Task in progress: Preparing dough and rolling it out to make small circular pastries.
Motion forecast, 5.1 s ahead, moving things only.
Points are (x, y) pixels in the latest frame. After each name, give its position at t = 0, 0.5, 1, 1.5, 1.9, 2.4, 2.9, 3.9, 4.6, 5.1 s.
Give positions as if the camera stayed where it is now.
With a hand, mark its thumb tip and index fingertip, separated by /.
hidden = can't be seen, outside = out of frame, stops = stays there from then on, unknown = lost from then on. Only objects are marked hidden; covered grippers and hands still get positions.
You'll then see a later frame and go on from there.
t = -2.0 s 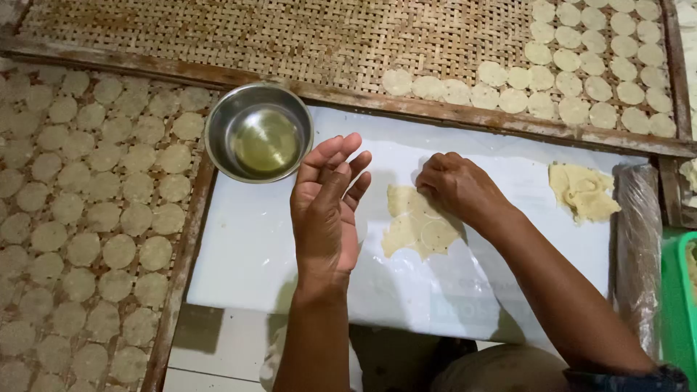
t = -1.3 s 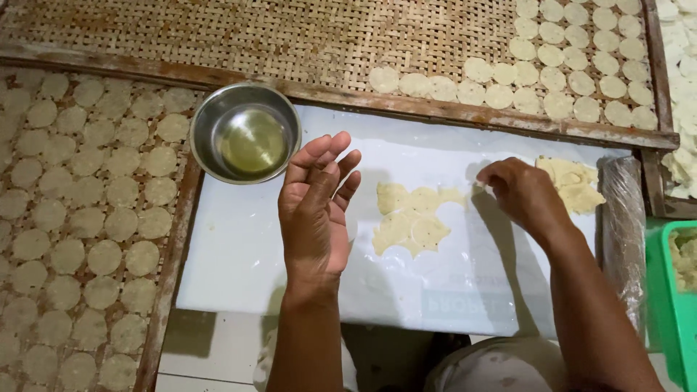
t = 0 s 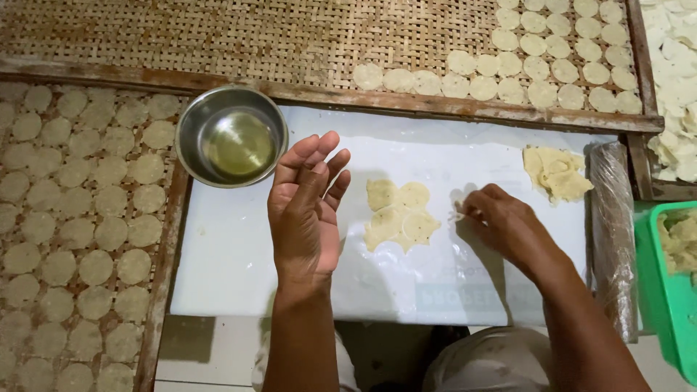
small lump of dough trimmings: (455, 216) (452, 219) (448, 223) (445, 227) (450, 233) (480, 217) (512, 200) stops
left hand: (321, 164)/(313, 143) (326, 164)/(318, 142) (327, 165)/(320, 143) (325, 165)/(318, 143) (323, 166)/(317, 143) (325, 167)/(320, 146) (325, 166)/(318, 141) (332, 170)/(323, 146) stops
right hand: (471, 222)/(469, 211) (439, 217)/(439, 208) (451, 209)/(457, 204) (454, 223)/(450, 218) (468, 245)/(462, 233) (447, 199)/(439, 191) (383, 193)/(368, 186) (360, 207)/(356, 200) (372, 199)/(370, 194) (373, 234)/(363, 227)

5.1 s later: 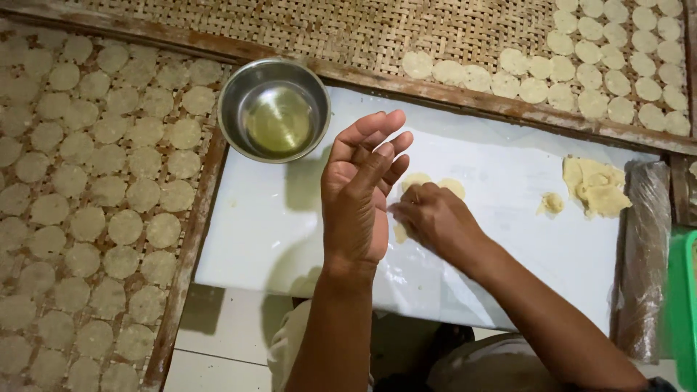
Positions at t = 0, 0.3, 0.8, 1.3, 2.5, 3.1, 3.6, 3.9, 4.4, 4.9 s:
right hand: (402, 220)/(393, 212) (400, 239)/(402, 229) (426, 299)/(422, 292) (447, 257)/(427, 234) (440, 257)/(442, 248) (561, 229)/(567, 220) (476, 231)/(474, 215) (475, 256)/(471, 244) (574, 200)/(581, 201) (447, 215)/(426, 199)

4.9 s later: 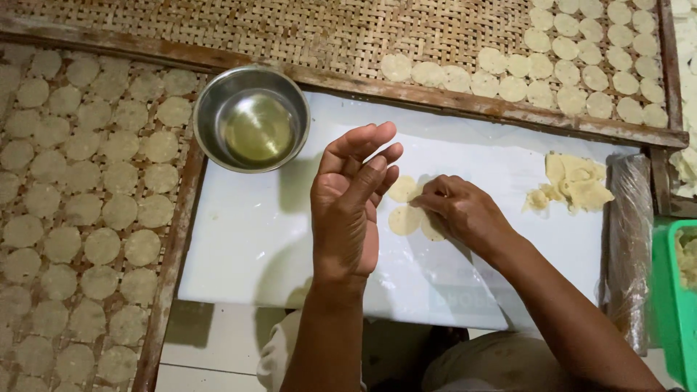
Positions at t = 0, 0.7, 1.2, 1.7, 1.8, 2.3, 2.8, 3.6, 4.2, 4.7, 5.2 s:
round dough disc: (444, 193) (444, 193) (444, 193) (444, 193) (444, 193) (444, 193) (444, 193) (452, 186) (486, 187) (511, 187) (540, 172)
left hand: (381, 161)/(369, 132) (382, 157)/(370, 130) (383, 158)/(371, 130) (383, 159)/(372, 131) (385, 157)/(374, 130) (390, 155)/(378, 128) (388, 161)/(376, 131) (391, 157)/(379, 130) (387, 164)/(375, 138) (399, 173)/(387, 147) (416, 178)/(409, 155)
right hand: (435, 217)/(413, 201) (427, 214)/(417, 202) (416, 213)/(413, 204) (469, 207)/(464, 201) (459, 210)/(453, 203) (486, 198)/(481, 190) (565, 188)/(566, 183) (446, 196)/(451, 186) (451, 189)/(457, 185) (501, 184)/(500, 182) (532, 168)/(518, 172)

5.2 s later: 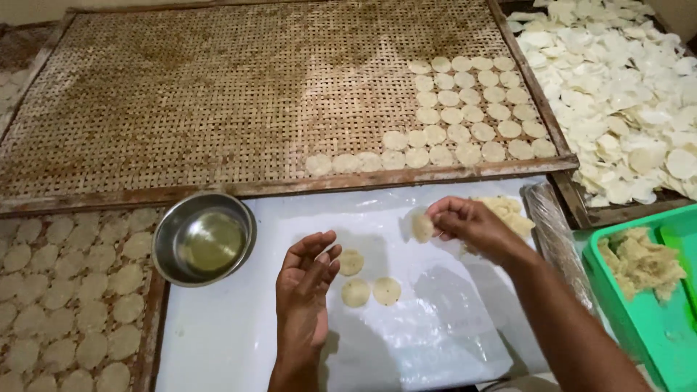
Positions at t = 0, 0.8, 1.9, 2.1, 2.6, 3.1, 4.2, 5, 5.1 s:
round dough disc: (420, 225) (401, 102) (413, 102) stops
round dough disc: (386, 291) (386, 291) (386, 291) (386, 291) (386, 291) hidden (423, 211) (413, 78) (415, 78)
left hand: (324, 257)/(319, 238) (340, 254)/(337, 233) (335, 251)/(331, 234) (333, 245)/(328, 230) (315, 242)/(311, 226) (313, 251)/(306, 233) (313, 253)/(309, 234) (348, 260)/(343, 246) (351, 260)/(345, 246)
right hand: (436, 218)/(430, 223) (414, 97)/(414, 94) (418, 109)/(419, 105) (418, 108)/(425, 103) (399, 262)/(402, 257) (391, 290)/(396, 281) (423, 204)/(421, 207) (421, 67)/(424, 65) (421, 67)/(425, 64)

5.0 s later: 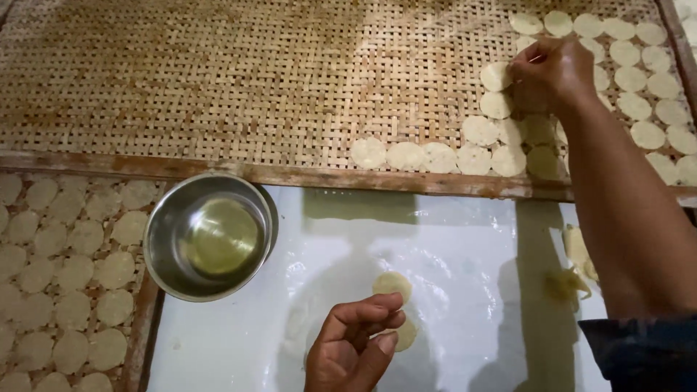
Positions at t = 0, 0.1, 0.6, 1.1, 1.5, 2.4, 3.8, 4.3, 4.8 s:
round dough disc: (392, 287) (392, 287) (392, 287) (392, 287) (392, 287) (385, 293) (499, 56) (501, 54) (504, 64)
left hand: (386, 338)/(381, 316) (389, 338)/(383, 315) (389, 341)/(384, 313) (349, 336)/(332, 311) (315, 338)/(292, 316) (307, 332)/(289, 308) unknown
right hand: (515, 67)/(520, 64) (515, 66)/(521, 62) (511, 69)/(518, 63) (527, 69)/(526, 66) (524, 85)/(513, 80) (384, 309)/(391, 302) (515, 56)/(527, 52) (517, 50)/(521, 49) (495, 92)/(485, 103)

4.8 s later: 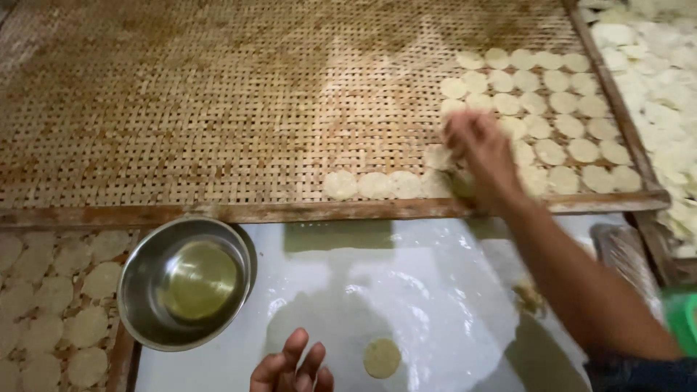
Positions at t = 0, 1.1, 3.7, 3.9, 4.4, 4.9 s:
round dough disc: (381, 357) (378, 355) (465, 65) stops
left hand: (276, 372)/(280, 363) (293, 372)/(276, 344) (276, 384)/(282, 368) (330, 358)/(315, 337) (259, 325)/(244, 316) (242, 314)/(236, 313)
right hand: (456, 118)/(448, 127) (389, 382)/(394, 379) (454, 87)/(445, 96) (396, 235)/(381, 235) (373, 209)/(358, 214) (377, 204)/(361, 205)

